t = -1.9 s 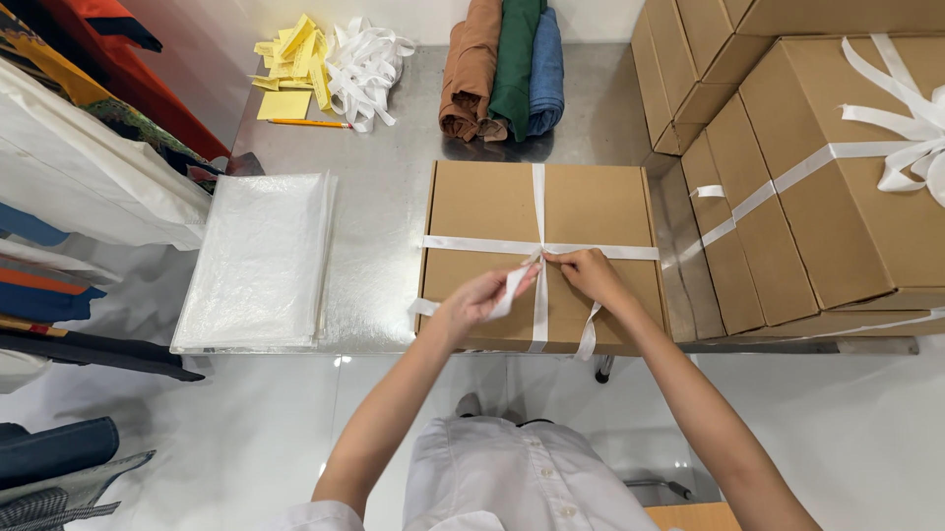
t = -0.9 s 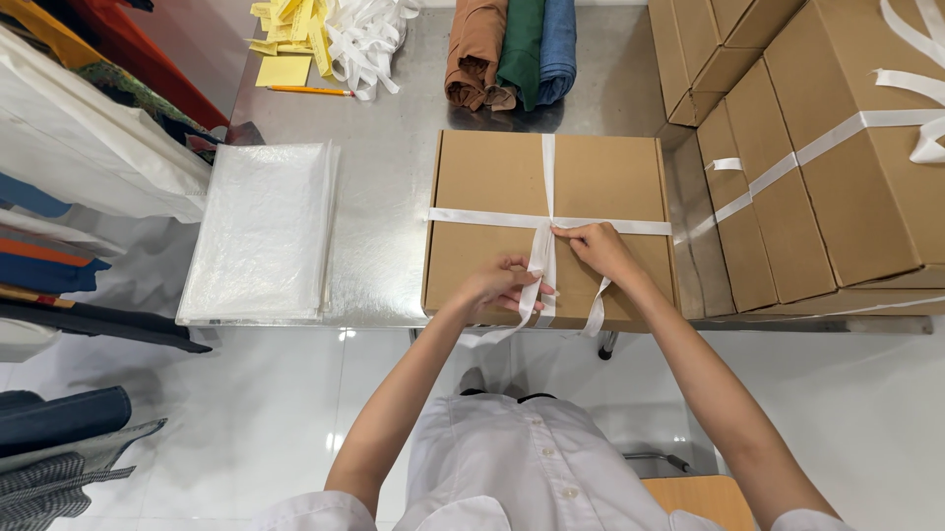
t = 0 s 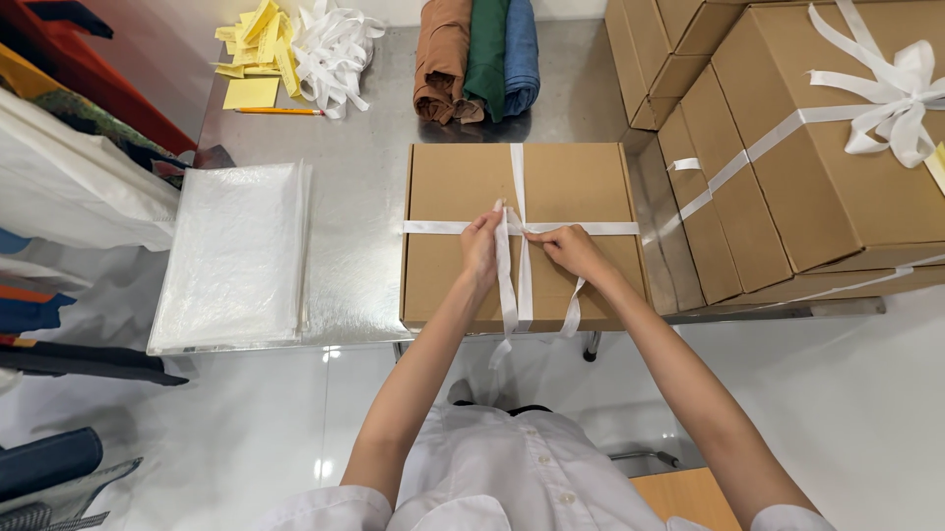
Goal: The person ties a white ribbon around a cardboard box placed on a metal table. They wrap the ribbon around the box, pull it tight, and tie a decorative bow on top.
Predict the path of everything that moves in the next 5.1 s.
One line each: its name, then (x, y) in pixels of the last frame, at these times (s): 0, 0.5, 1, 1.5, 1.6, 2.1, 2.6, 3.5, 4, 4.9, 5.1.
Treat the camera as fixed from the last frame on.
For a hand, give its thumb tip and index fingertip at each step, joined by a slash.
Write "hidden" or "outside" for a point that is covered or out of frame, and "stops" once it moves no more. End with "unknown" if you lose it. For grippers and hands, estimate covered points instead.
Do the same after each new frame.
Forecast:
left hand: (501, 209)/(501, 213) (501, 198)/(502, 200) (513, 202)/(508, 199) (511, 214)/(506, 202) (508, 214)/(500, 203) (515, 215)/(520, 212) (517, 223)/(524, 222) (517, 219)/(523, 217) (514, 218)/(520, 216) (507, 206)/(513, 208) (509, 207)/(512, 210)
right hand: (548, 250)/(525, 240) (550, 254)/(527, 245) (551, 254)/(527, 248) (551, 255)/(531, 250) (551, 256)/(530, 251) (553, 250)/(532, 247) (559, 245)/(559, 231) (575, 240)/(573, 252) (580, 227)/(573, 237) (528, 209)/(518, 199) (526, 211)/(517, 203)

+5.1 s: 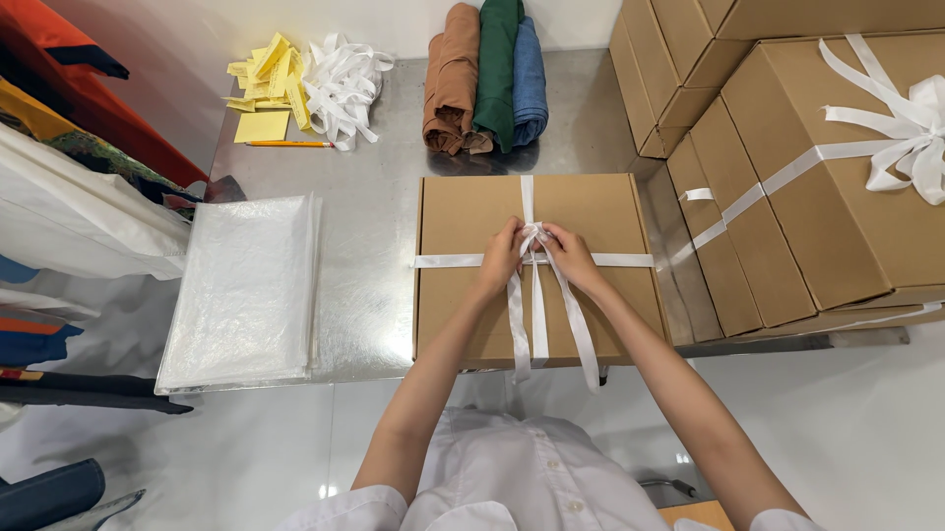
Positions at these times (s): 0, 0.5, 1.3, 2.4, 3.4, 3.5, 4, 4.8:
left hand: (524, 233)/(527, 235) (537, 239)/(529, 231) (540, 246)/(536, 246) (548, 246)/(536, 233) (538, 251)/(546, 252) (537, 252)/(545, 252) (541, 250)/(546, 248) (542, 244)/(540, 242)
right hand: (542, 236)/(532, 229) (542, 243)/(538, 238) (539, 251)/(560, 239) (536, 256)/(541, 249) (552, 244)/(546, 240) (555, 252)/(548, 248) (564, 259)/(555, 257) (558, 255)/(548, 261)

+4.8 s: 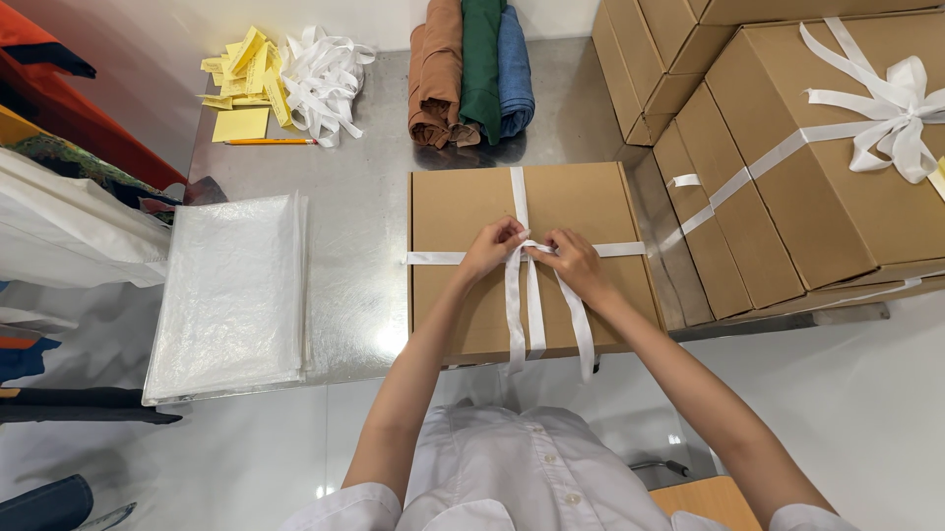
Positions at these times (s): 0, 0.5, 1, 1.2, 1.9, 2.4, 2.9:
left hand: (528, 238)/(526, 235) (475, 246)/(466, 238) (466, 245)/(452, 236) (495, 251)/(483, 234) (535, 274)/(534, 258) (528, 272)/(529, 253) (486, 256)/(478, 245)
right hand: (544, 248)/(534, 254) (578, 244)/(573, 246) (578, 256)/(575, 238) (574, 279)/(592, 242) (595, 262)/(602, 252) (598, 304)/(584, 299) (566, 252)/(553, 244)

